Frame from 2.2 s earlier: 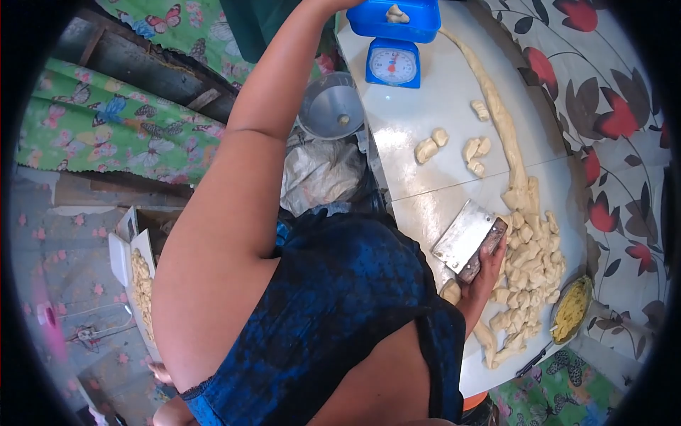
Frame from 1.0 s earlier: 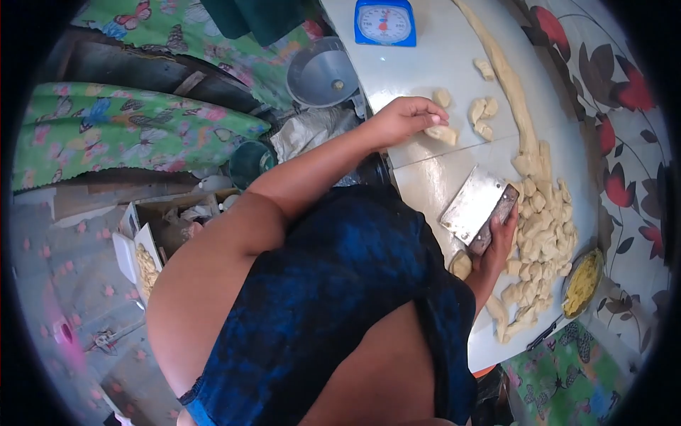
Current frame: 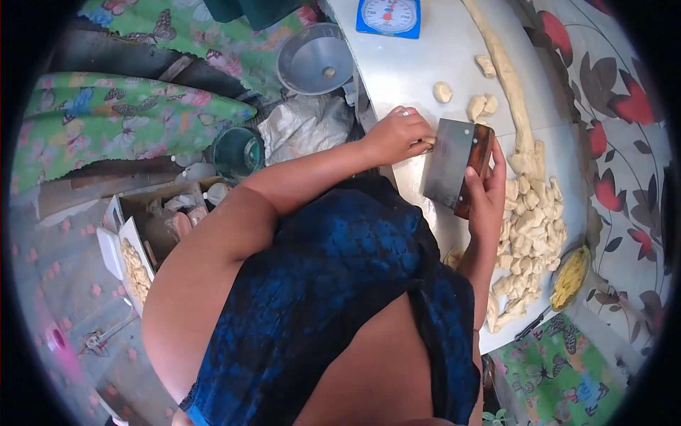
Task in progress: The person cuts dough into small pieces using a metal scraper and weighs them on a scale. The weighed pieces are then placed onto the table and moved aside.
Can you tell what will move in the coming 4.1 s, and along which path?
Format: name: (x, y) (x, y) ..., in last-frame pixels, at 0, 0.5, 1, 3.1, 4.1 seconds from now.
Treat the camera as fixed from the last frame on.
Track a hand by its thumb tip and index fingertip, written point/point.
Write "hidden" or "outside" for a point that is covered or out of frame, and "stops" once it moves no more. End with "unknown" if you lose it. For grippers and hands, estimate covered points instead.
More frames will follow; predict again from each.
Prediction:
metal dough scraper with wooden handle: (456, 166) (448, 153) (462, 138) (461, 174) (462, 172)
small dough scrap: hidden hidden (406, 98) hidden outside
left hand: (425, 147)/(431, 137) (423, 151)/(424, 143) (407, 106)/(410, 96) outside outside
right hand: (469, 170)/(490, 140) (450, 153)/(467, 115) (471, 137)/(486, 109) (471, 179)/(487, 151) (473, 178)/(489, 150)

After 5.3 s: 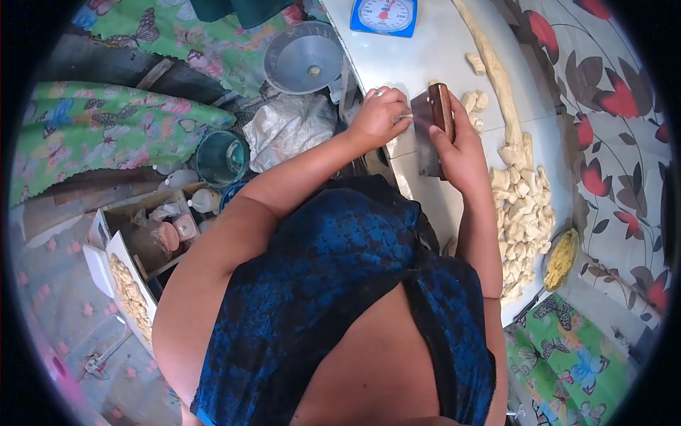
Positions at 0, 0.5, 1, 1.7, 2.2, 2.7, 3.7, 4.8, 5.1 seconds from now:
metal dough scraper with wooden handle: (432, 130) (442, 101) (458, 159) (458, 168) hidden hidden (465, 168) stops
angular dough lump: outside outside outside outside outside outside (421, 130) (415, 133) (412, 137)
small dough scrap: (405, 116) (419, 114) (436, 111) stops
left hand: (408, 122)/(407, 115) (399, 100)/(401, 93) outside outside unknown
right hand: (435, 129)/(449, 93) (446, 97)/(462, 69) (472, 162)/(487, 134) (472, 174)/(485, 145) unknown

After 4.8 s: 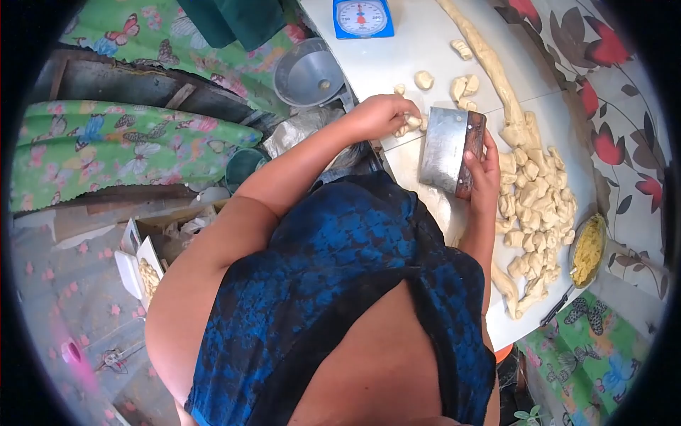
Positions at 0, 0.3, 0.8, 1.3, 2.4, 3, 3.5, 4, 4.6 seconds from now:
metal dough scraper with wooden handle: (452, 151) (454, 151) (454, 152) (437, 158) (479, 150) stops
angular dough lump: (406, 125) (401, 127) (397, 114) (451, 101) hidden hidden hidden hidden hidden
oblong dough piece: (458, 87) (458, 87) (458, 87) (458, 87) (458, 87) (458, 87) (454, 90) outside outside
left hand: (402, 123)/(414, 114) (390, 132)/(404, 127) (393, 113)/(410, 99) (462, 85)/(466, 101) (421, 65)/(426, 62) (451, 89)/(452, 72) (447, 104)/(457, 80) outside outside
right hand: (465, 152)/(479, 127) (467, 152)/(481, 129) (465, 152)/(479, 129) (449, 157)/(459, 131) (501, 161)/(500, 134) (504, 158)/(504, 137) stops

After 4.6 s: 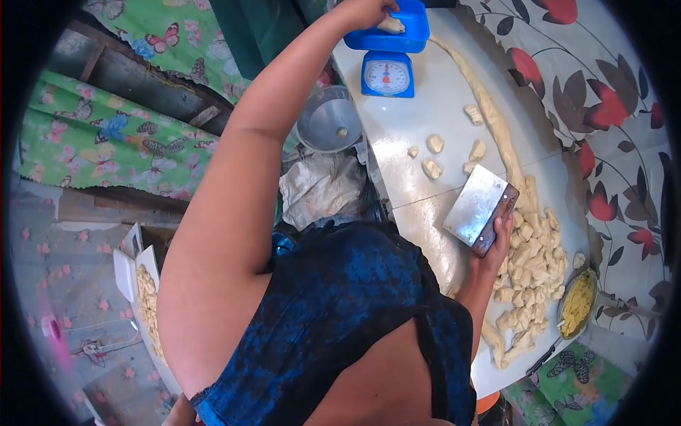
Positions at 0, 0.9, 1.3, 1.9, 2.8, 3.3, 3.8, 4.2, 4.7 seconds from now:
metal dough scraper with wooden handle: (480, 210) (479, 209) (477, 210) (472, 209) (433, 178) (440, 174) (436, 178) (427, 145) (448, 190)
thick dough chunk: (432, 168) (432, 168) (432, 168) (427, 178) (418, 175) (413, 174) (418, 175) (422, 176) (426, 177)
left hand: (387, 16)/(391, 9) (409, 153)/(419, 142) (404, 137)/(419, 132) (424, 188)/(425, 176) (418, 190)/(419, 185) (412, 178)/(413, 171) (415, 185)/(416, 179) (412, 184)/(414, 178) (384, 148)/(388, 130)
right hand: (497, 218)/(505, 200) (497, 218)/(503, 201) (495, 217)/(499, 200) (487, 217)/(495, 197) (436, 175)/(442, 148) (447, 170)/(455, 148) (445, 172)/(454, 147) (430, 140)/(441, 119) (464, 188)/(473, 169)

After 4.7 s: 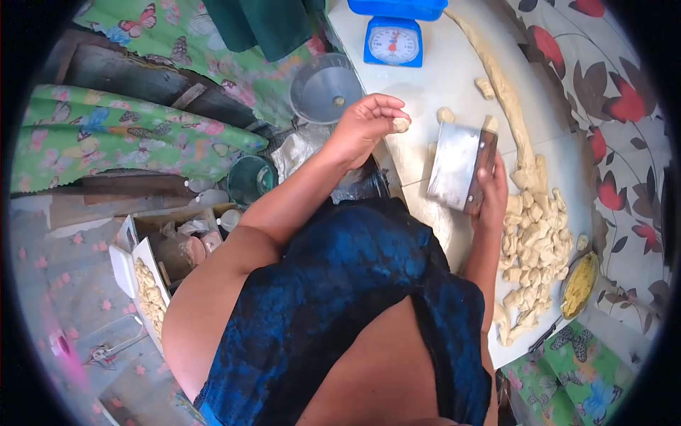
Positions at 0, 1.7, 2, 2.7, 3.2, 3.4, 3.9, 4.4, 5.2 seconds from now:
metal dough scraper with wooden handle: (462, 167) hidden (469, 199) (467, 198) (466, 198) (465, 199) (461, 198) (460, 200) (496, 198)
oblong dough piece: outside outside outside outside outside (431, 4) (456, 94) (509, 157) hidden

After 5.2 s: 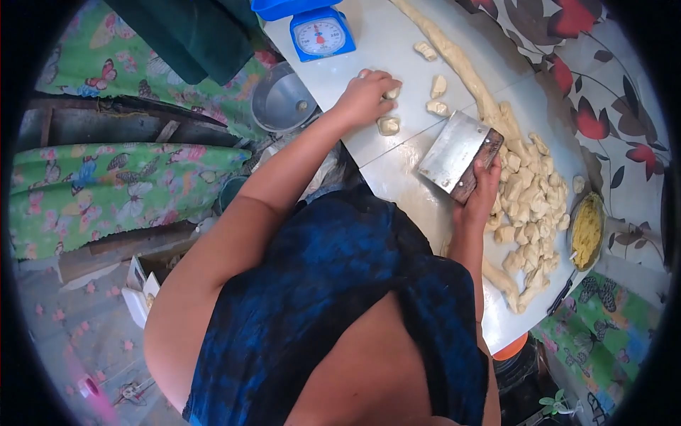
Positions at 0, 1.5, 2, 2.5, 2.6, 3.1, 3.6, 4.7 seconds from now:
ridged dough piece: (425, 50) outside outside outside outside outside outside outside
left hand: (394, 103)/(396, 83) outside outside outside outside outside outside outside

